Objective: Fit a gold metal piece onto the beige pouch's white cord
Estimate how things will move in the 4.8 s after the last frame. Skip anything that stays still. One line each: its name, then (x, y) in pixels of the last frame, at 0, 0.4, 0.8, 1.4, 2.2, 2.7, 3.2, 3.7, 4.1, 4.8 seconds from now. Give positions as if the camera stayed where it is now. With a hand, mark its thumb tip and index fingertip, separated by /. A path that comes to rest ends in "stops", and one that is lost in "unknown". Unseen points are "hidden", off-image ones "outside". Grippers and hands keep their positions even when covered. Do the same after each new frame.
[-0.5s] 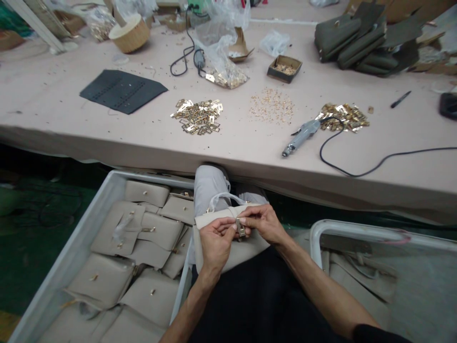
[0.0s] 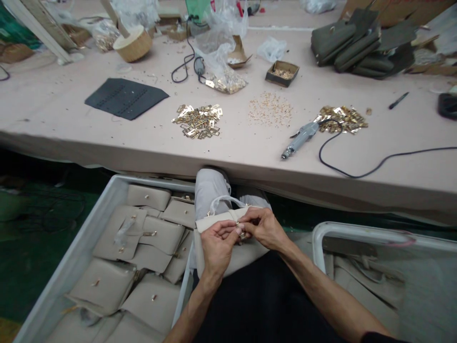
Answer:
beige pouch with white cord handle: (232, 241) (232, 242) (233, 243) (233, 245) (237, 247) (236, 249) (234, 253) (234, 251) (239, 251) (237, 248)
left hand: (243, 227)/(236, 224) (241, 227)/(236, 221) (243, 226)/(241, 221) (238, 220)/(240, 216) (241, 222)/(244, 216) (243, 227)/(247, 221) (240, 231)/(242, 228) (239, 227)/(240, 230) (242, 228)/(243, 223) (242, 227)/(239, 222)
right hand: (240, 226)/(238, 227) (243, 237)/(236, 231) (246, 221)/(242, 228) (241, 218)/(238, 226) (245, 216)/(240, 218) (251, 220)/(248, 223) (246, 227)/(245, 229) (241, 226)/(241, 223) (240, 219)/(241, 220) (242, 216)/(241, 217)

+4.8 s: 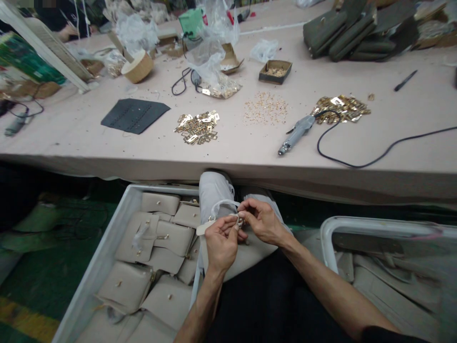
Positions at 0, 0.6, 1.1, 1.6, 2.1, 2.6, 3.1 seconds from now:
left hand: (241, 224)/(239, 220) (242, 223)/(240, 218) (241, 222)/(240, 217) (241, 221)/(236, 217) (240, 219)/(235, 216) (237, 215)/(237, 212) (237, 220)/(242, 225)

